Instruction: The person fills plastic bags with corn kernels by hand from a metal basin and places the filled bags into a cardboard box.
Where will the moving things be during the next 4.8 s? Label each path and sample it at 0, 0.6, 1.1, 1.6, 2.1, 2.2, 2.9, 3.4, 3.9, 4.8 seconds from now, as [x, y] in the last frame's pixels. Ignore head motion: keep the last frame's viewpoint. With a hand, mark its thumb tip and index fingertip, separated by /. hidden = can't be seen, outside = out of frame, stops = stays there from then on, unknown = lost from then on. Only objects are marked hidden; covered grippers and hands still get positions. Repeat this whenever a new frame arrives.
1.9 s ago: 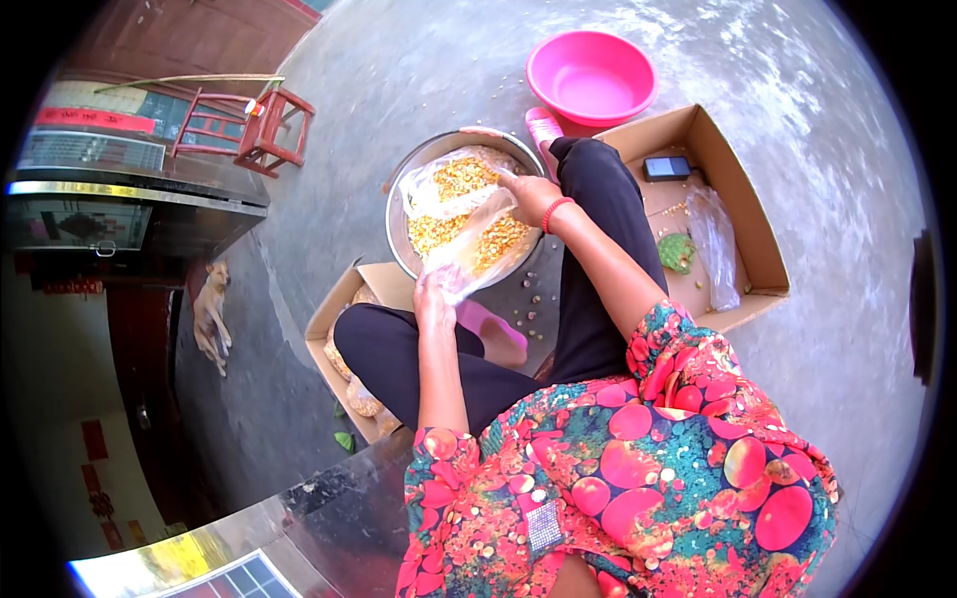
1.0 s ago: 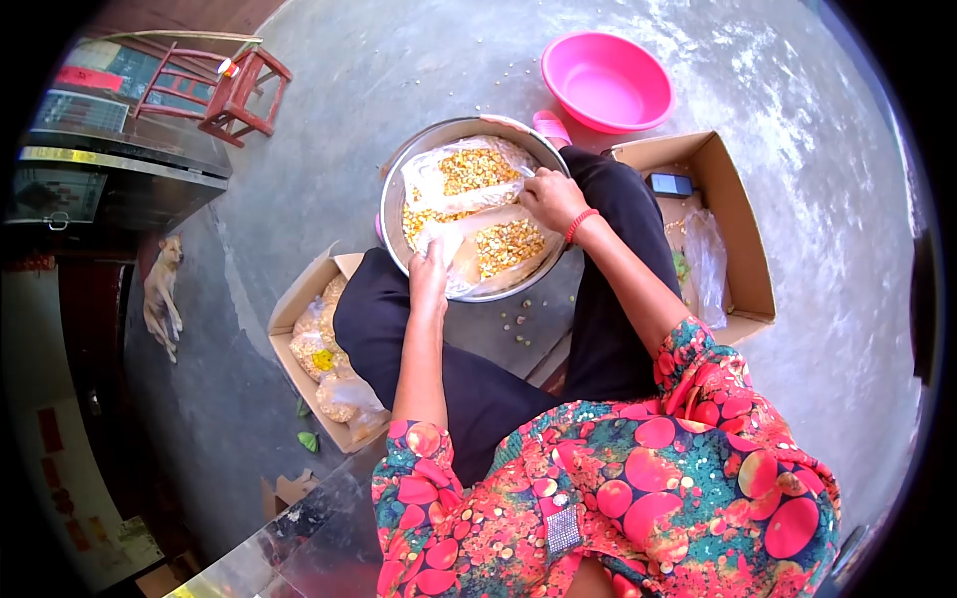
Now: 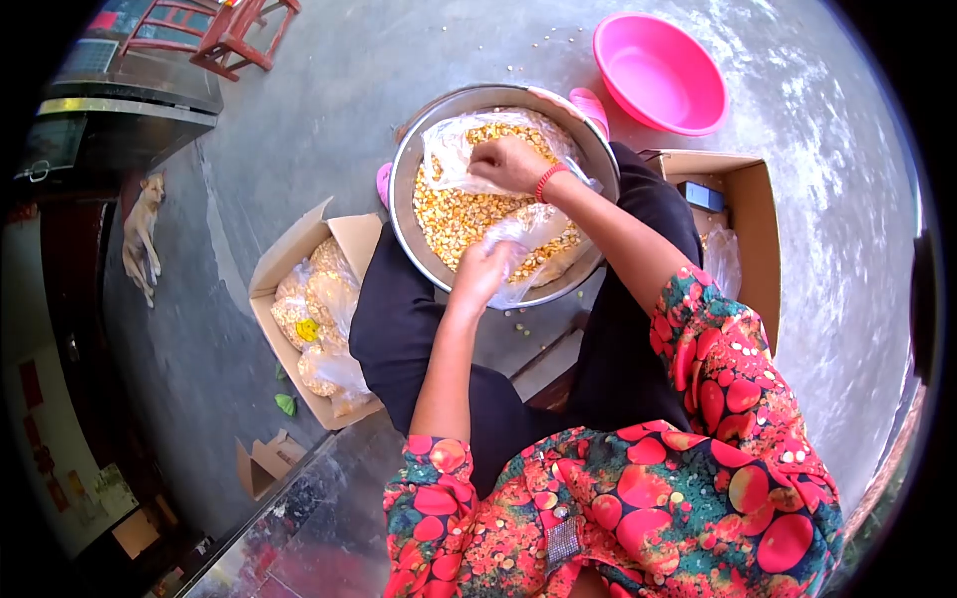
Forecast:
clear plastic bag of corn kernels: [538, 247] [553, 259] [532, 257] [543, 258] [557, 260] [552, 258] [534, 259] [576, 227] [532, 252] [556, 248]
left hand: [509, 242]/[519, 244] [549, 274]/[558, 284] [452, 227]/[470, 229] [527, 247]/[536, 254] [544, 258]/[550, 265] [524, 248]/[531, 253] [481, 230]/[488, 233] [558, 281]/[554, 282] [475, 230]/[492, 230] [547, 271]/[543, 274]
right hand: [477, 167]/[474, 170] [468, 248]/[472, 245] [493, 239]/[491, 248] [468, 212]/[469, 211] [473, 250]/[474, 242] [466, 234]/[467, 234] [478, 220]/[476, 223] [478, 253]/[473, 247] [476, 189]/[474, 203] [481, 239]/[462, 227]

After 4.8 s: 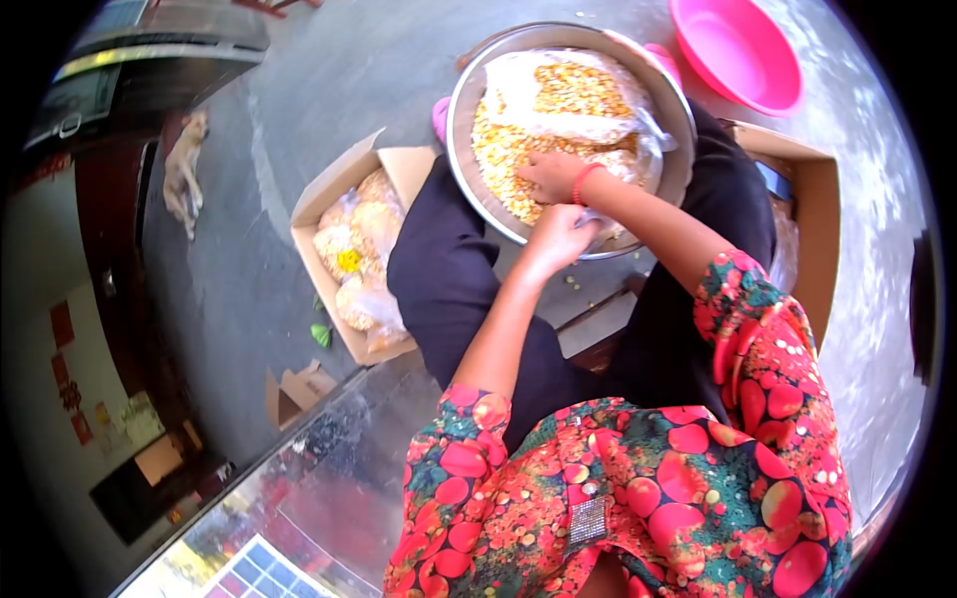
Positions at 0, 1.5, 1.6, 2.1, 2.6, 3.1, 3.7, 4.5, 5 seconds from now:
clear plastic bag of corn kernels: [613, 202] [616, 182] [616, 178] [595, 205] [593, 204] [613, 197] [597, 201] [617, 186] [603, 207]
left hand: [601, 224]/[597, 227] [603, 228]/[599, 233] [601, 227]/[601, 233] [534, 172]/[549, 168] [548, 176]/[562, 177] [599, 221]/[596, 225] [545, 172]/[560, 176] [590, 222]/[585, 216] [574, 205]/[573, 205]
right hand: [537, 185]/[518, 171] [535, 195]/[522, 181] [536, 200]/[531, 189] [533, 129]/[533, 146] [531, 143]/[527, 143] [535, 197]/[532, 186] [539, 155]/[544, 169] [533, 177]/[526, 173] [525, 152]/[524, 160]

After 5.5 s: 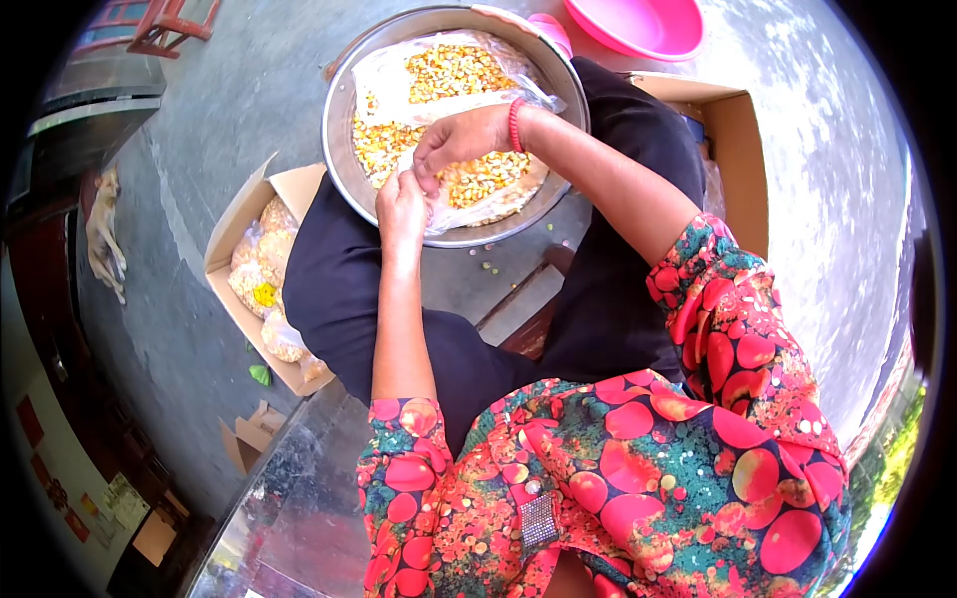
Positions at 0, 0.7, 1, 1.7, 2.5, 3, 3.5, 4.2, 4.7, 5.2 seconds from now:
clear plastic bag of corn kernels: [481, 184] [477, 181] [474, 175] [454, 176] [458, 185] [469, 175] [467, 175] [449, 186] [449, 197] [462, 194]
left hand: [407, 163]/[427, 175] [407, 171]/[410, 165] [391, 162]/[409, 161] [344, 169]/[357, 163] [410, 184]/[359, 133] [456, 185]/[427, 152] [463, 188]/[442, 163] [354, 157]/[390, 151] [374, 155]/[405, 149] [413, 146]/[441, 153]
right hand: [420, 175]/[426, 187] [420, 149]/[433, 161] [469, 136]/[467, 125] [521, 145]/[526, 144] [407, 159]/[403, 162] [423, 238]/[416, 234] [432, 212]/[420, 218] [433, 124]/[419, 148] [440, 188]/[438, 188] [460, 221]/[442, 193]

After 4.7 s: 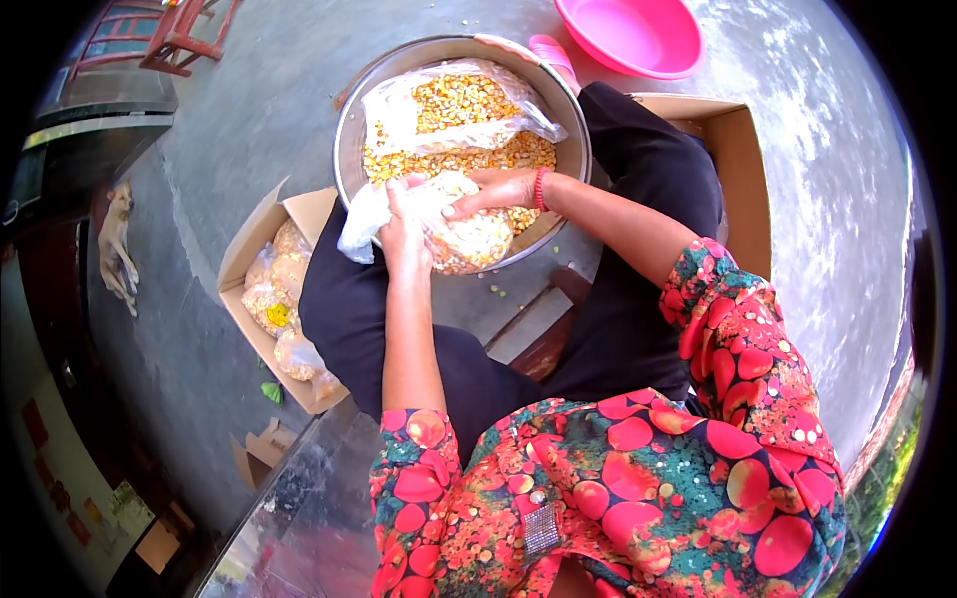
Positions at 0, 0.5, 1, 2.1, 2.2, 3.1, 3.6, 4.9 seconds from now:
clear plastic bag of corn kernels: [456, 224] [469, 221] [473, 216] [457, 201] [461, 198] [486, 194] [463, 199] [274, 258]
left hand: [385, 184]/[414, 178] [421, 175]/[448, 181] [465, 175]/[461, 151] [470, 212]/[450, 188] [470, 208]/[452, 191] [466, 175]/[473, 172] [425, 174]/[435, 162] [289, 267]/[287, 265]
right hand: [447, 217]/[446, 215] [467, 247]/[450, 219] [445, 217]/[430, 208] [452, 192]/[439, 174] [453, 195]/[441, 182] [710, 248]/[709, 238] [672, 272]/[675, 267] [743, 239]/[737, 235]

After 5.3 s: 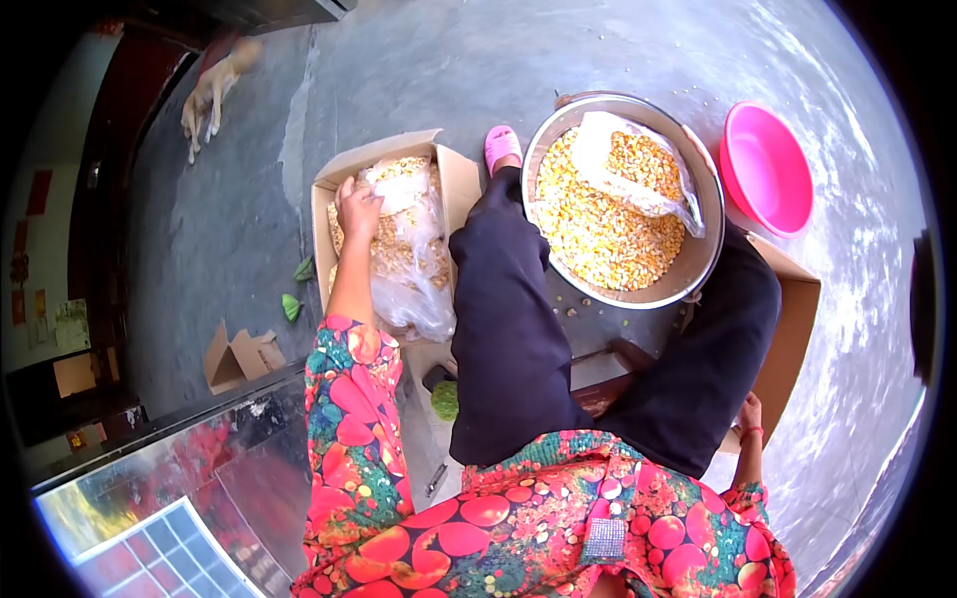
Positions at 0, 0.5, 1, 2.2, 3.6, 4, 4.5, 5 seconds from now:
clear plastic bag of corn kernels: [637, 166] [637, 166] [637, 166] [637, 166] [637, 166] [641, 168] [659, 180] [634, 182]
left hand: [380, 200]/[374, 191] [370, 170]/[372, 161] [360, 170]/[355, 158] [339, 145]/[331, 149] [583, 160]/[556, 129] [592, 154]/[567, 126] [613, 142]/[623, 138] [612, 137]/[627, 122]
right hand: [737, 395]/[734, 397] [740, 384]/[735, 385] [733, 389]/[729, 388] [720, 418]/[717, 422] [751, 388]/[747, 379] [760, 382]/[756, 377] [798, 287]/[797, 278] [654, 249]/[649, 241]

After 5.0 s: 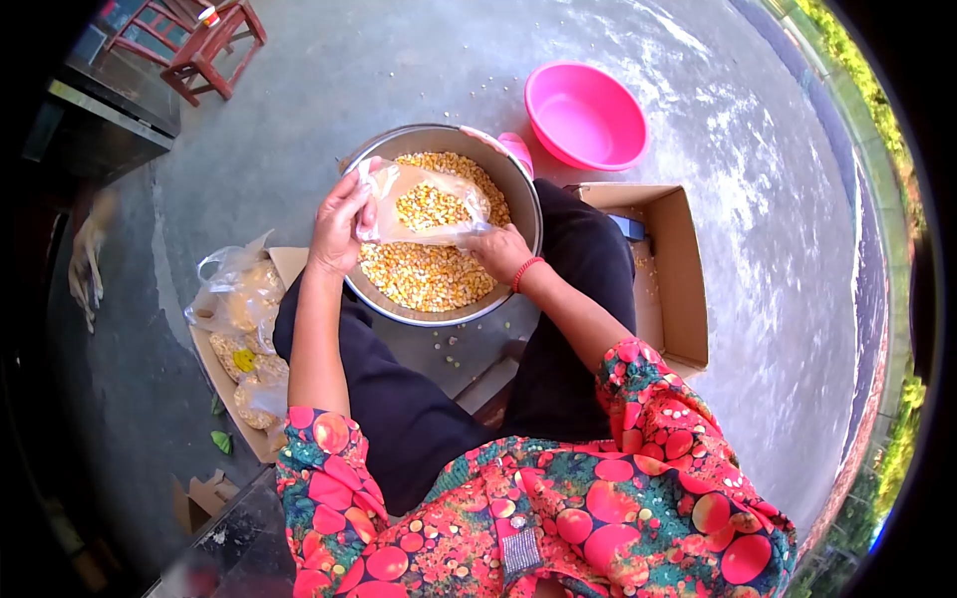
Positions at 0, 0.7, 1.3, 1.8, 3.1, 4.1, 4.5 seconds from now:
clear plastic bag of corn kernels: [426, 206] [424, 244] [420, 244] [421, 255] [433, 248] [416, 250] [464, 219]
empty clear plastic bag: hidden hidden hidden [635, 265] [568, 102] [307, 202] [300, 193]
left hand: [366, 186]/[378, 164] [372, 195]/[374, 173] [385, 208]/[373, 180] [390, 228]/[378, 227] [435, 295]/[422, 297] [269, 197]/[272, 189] [261, 192]/[265, 183]
right hand: [477, 253]/[470, 248] [483, 239]/[481, 237] [466, 249]/[463, 226] [468, 248]/[463, 234] [556, 160]/[545, 148] [399, 291]/[365, 267] [471, 174]/[463, 187]

